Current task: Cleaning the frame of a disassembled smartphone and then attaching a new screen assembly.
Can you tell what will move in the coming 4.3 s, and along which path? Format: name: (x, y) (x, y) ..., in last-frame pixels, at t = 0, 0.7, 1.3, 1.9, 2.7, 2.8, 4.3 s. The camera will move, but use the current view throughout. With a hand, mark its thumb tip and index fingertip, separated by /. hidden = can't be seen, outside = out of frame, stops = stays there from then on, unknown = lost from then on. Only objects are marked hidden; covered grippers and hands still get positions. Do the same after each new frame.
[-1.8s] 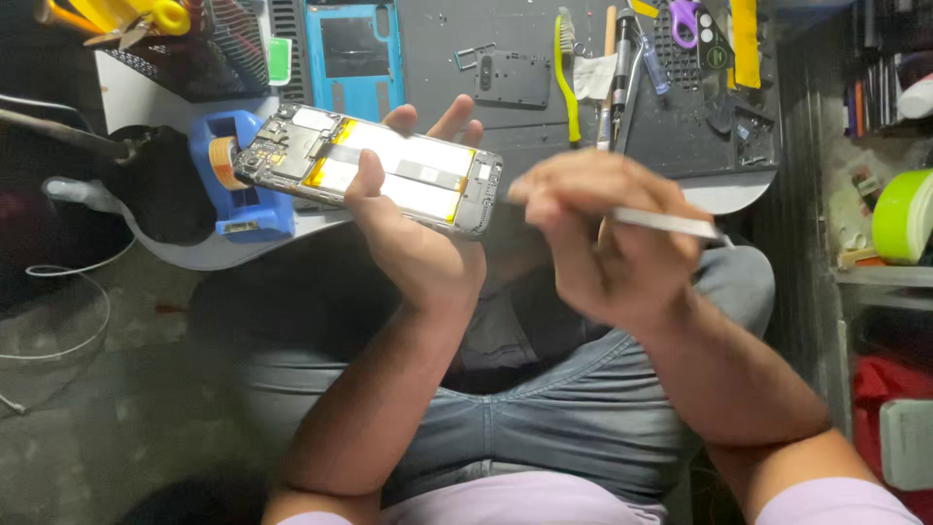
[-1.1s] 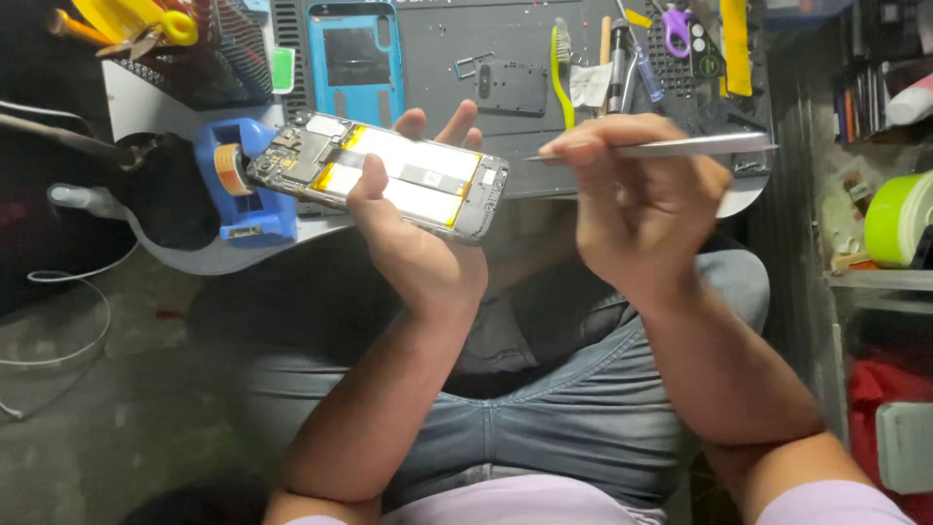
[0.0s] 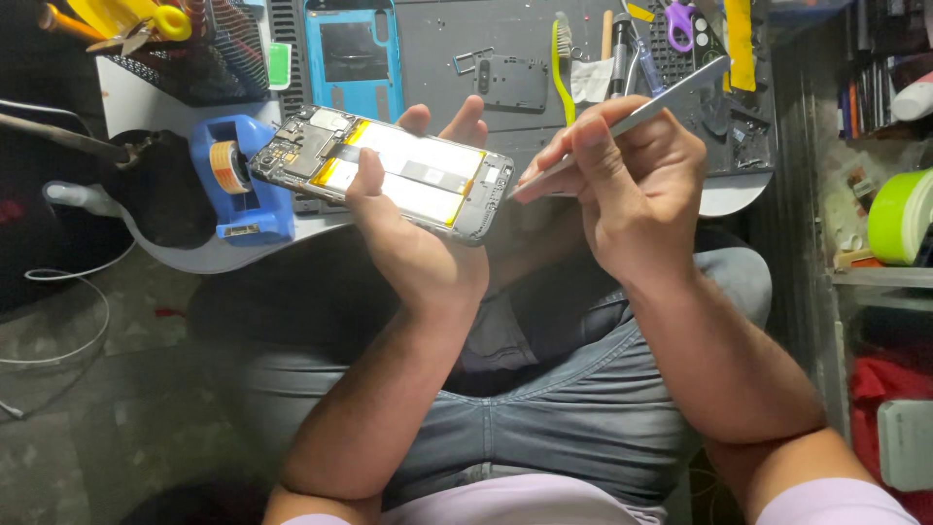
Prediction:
disassembled smartphone frame with battery: (382, 174) (386, 172) (415, 140) (449, 117) (448, 109) stops
long silver metal tweezers: (620, 127) (678, 95) (682, 104) (671, 97) (647, 175) (627, 189) (537, 72)
left hand: (363, 159)/(386, 122) (366, 157)/(387, 118) (404, 142)/(423, 75) (465, 125)/(431, 70) (474, 133)/(435, 67) (468, 130)/(431, 67) (463, 133)/(436, 64)
right hand: (586, 128)/(570, 142) (637, 84)/(622, 103) (645, 101)/(622, 110) (624, 114)/(614, 115) (564, 167)/(564, 151) (567, 171)/(554, 160) (569, 85)/(579, 53)

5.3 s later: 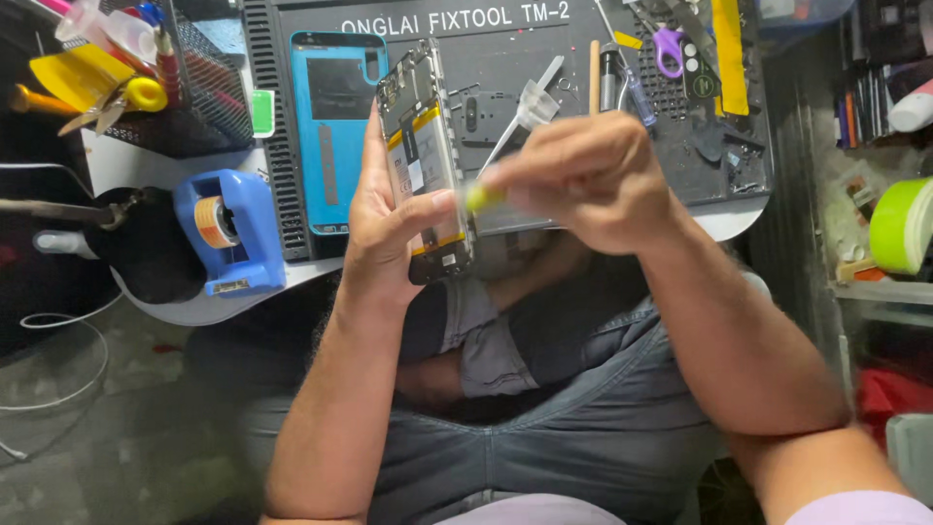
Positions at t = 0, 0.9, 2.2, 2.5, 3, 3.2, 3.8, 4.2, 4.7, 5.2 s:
disassembled smartphone frame with battery: (423, 160) (431, 173) (437, 181) (441, 186) (447, 192) (448, 188) (450, 191) (452, 196) (453, 198) (463, 201)
yellow-green toothbrush: (493, 191) (483, 169) (482, 284) (487, 282) (497, 270) (506, 166) (519, 233) (538, 140) (506, 230) (527, 169)
left hand: (448, 196)/(387, 89) (444, 201)/(388, 95) (441, 197)/(395, 87) (445, 207)/(394, 84) (455, 218)/(400, 87) (458, 212)/(392, 79) (466, 214)/(395, 70) (470, 221)/(408, 80) (464, 226)/(403, 80) (480, 229)/(415, 78)
right hand: (509, 192)/(495, 178) (502, 171)/(490, 162) (477, 273)/(471, 281) (487, 271)/(482, 275) (504, 257)/(498, 265) (516, 168)/(503, 162) (507, 224)/(510, 214) (530, 145)/(536, 154) (503, 223)/(522, 224) (529, 161)/(538, 172)

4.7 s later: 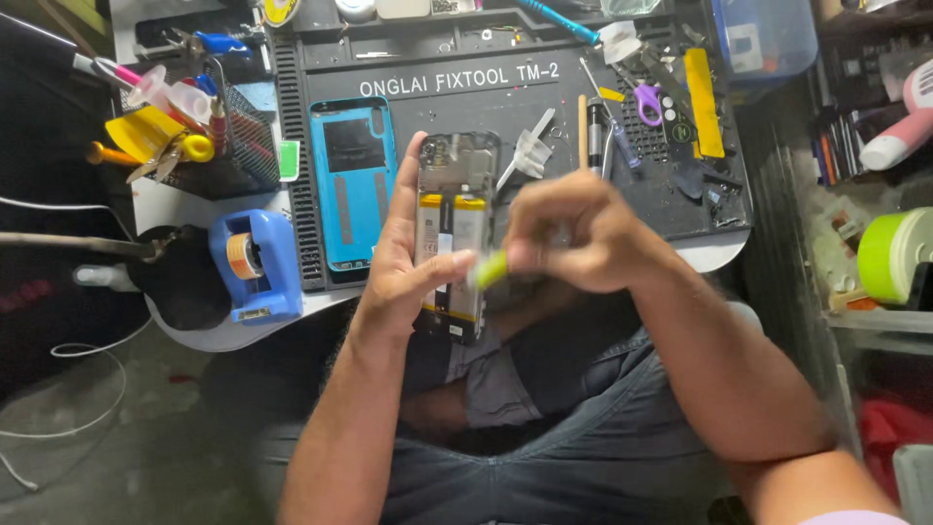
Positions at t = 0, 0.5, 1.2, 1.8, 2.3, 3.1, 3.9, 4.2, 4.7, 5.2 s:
yellow-green toothbrush: (501, 262) (519, 209) (502, 232) (512, 239) (553, 143) (555, 136) (527, 253) (523, 257) (519, 199) (502, 298)
right hand: (499, 257)/(516, 257) (521, 202)/(528, 212) (515, 221)/(511, 230) (510, 236)/(533, 236) (553, 140)/(556, 158) (563, 130)/(564, 155) (525, 243)/(538, 248) (516, 252)/(532, 255) (522, 202)/(529, 211) (500, 292)/(513, 293)

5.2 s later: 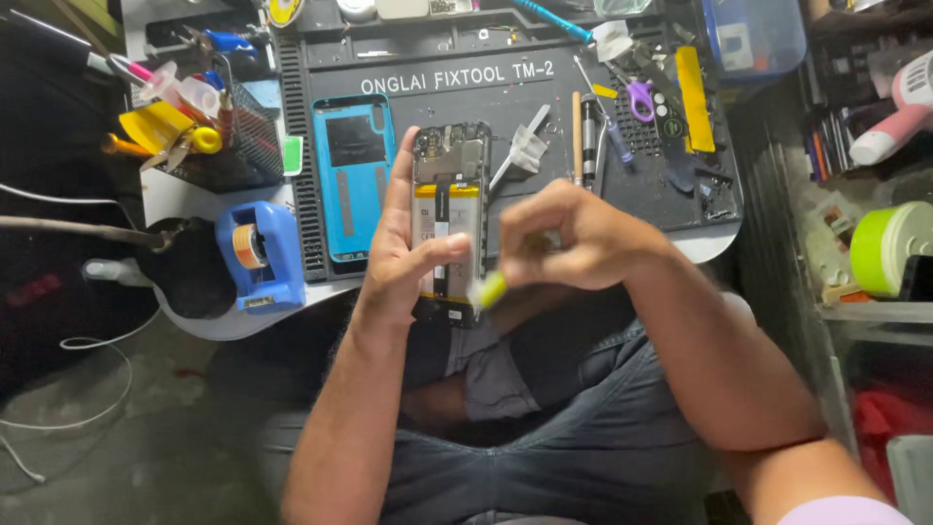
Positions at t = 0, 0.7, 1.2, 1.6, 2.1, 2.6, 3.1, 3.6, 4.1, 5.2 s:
yellow-green toothbrush: (499, 283) (491, 254) (508, 210) (501, 283) (504, 194) (507, 223) (484, 266) (525, 160) (488, 288) (514, 145)
left hand: (458, 238)/(407, 130) (443, 229)/(395, 131) (444, 238)/(401, 133) (445, 233)/(400, 130) (448, 236)/(404, 133) (442, 235)/(401, 135) (440, 233)/(400, 130) (440, 237)/(399, 133) (437, 235)/(401, 132) (466, 245)/(423, 130)
right hand: (496, 277)/(509, 277) (491, 244)/(507, 249) (519, 203)/(520, 215) (501, 272)/(511, 275) (516, 190)/(513, 201) (512, 228)/(520, 223) (485, 259)/(495, 262) (533, 159)/(526, 171) (489, 276)/(496, 280) (546, 160)/(535, 168)

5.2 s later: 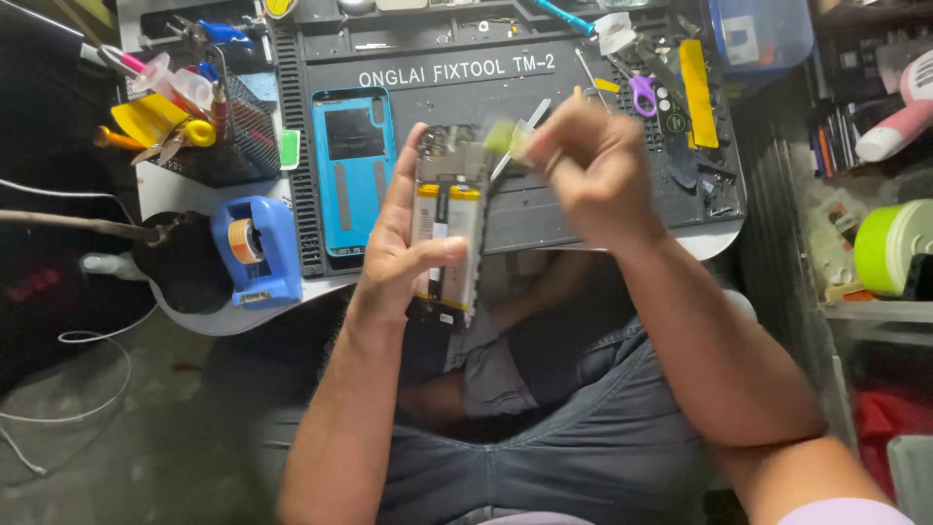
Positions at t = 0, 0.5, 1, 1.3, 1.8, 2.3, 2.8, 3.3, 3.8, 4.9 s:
disassembled smartphone frame with battery: (448, 225) (475, 198) (449, 241) (465, 279) (474, 292) (478, 295) (485, 298) (434, 218) (432, 239) (471, 227)
yellow-green toothbrush: (512, 140) (542, 164) (539, 250) (553, 196) (506, 240) (505, 242) (514, 220) (510, 223) (502, 212) (482, 276)
left hand: (462, 242)/(419, 125) (485, 243)/(431, 143) (445, 211)/(436, 193) (470, 266)/(481, 236) (490, 298)/(493, 264) (493, 298)/(493, 261) (501, 321)/(506, 265) (399, 191)/(404, 181) (444, 246)/(456, 180) (483, 234)/(471, 167)
right hand: (544, 156)/(532, 164) (487, 181)/(490, 181) (479, 271)/(489, 252) (571, 185)/(519, 201) (513, 272)/(504, 272) (517, 243)/(511, 241) (506, 226)/(503, 221) (477, 238)/(471, 210) (478, 248)/(471, 233) (502, 273)/(487, 256)

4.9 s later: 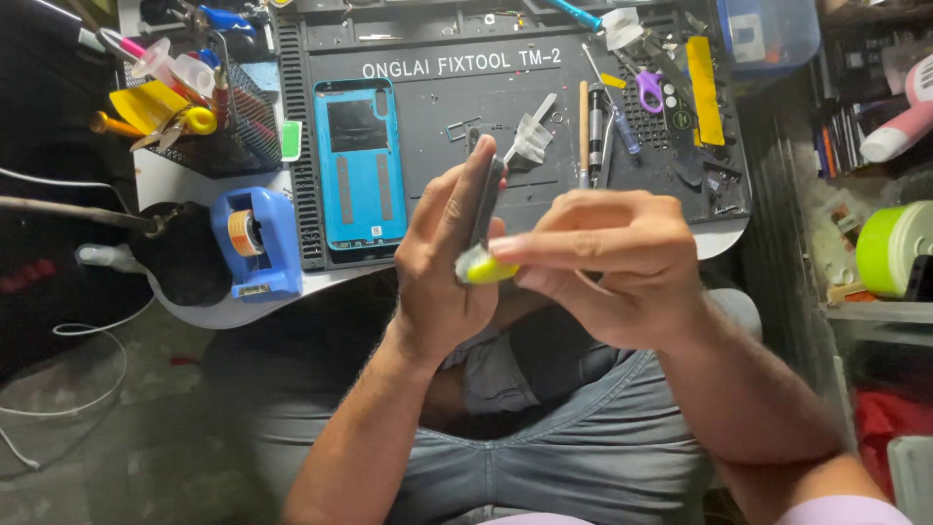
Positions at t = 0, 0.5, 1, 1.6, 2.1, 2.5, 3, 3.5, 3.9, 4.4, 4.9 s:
disassembled smartphone frame with battery: (484, 219) (490, 212) (495, 218) (442, 231) (458, 256) (462, 270) (464, 275) (468, 277) stops
yellow-green toothbrush: (496, 268) (505, 258) (518, 226) (595, 104) (530, 250) (507, 285) (530, 183) (485, 215) (495, 179) (482, 214) (492, 185)
left hand: (496, 226)/(485, 157) (502, 224)/(494, 158) (507, 230)/(498, 160) (452, 213)/(427, 127) (353, 210)/(406, 136) (409, 189)/(452, 188) (426, 177)/(464, 180) (449, 173)/(484, 187) (448, 176)/(476, 194) (453, 172)/(483, 193) (453, 177)/(480, 200)
right hand: (516, 265)/(502, 248) (528, 259)/(513, 238) (547, 227)/(534, 208) (616, 124)/(606, 92) (495, 338)/(492, 236) (471, 338)/(496, 298) (527, 192)/(521, 147) (502, 221)/(489, 198) (515, 189)/(507, 163) (501, 218)/(488, 201) (507, 188)/(497, 167)

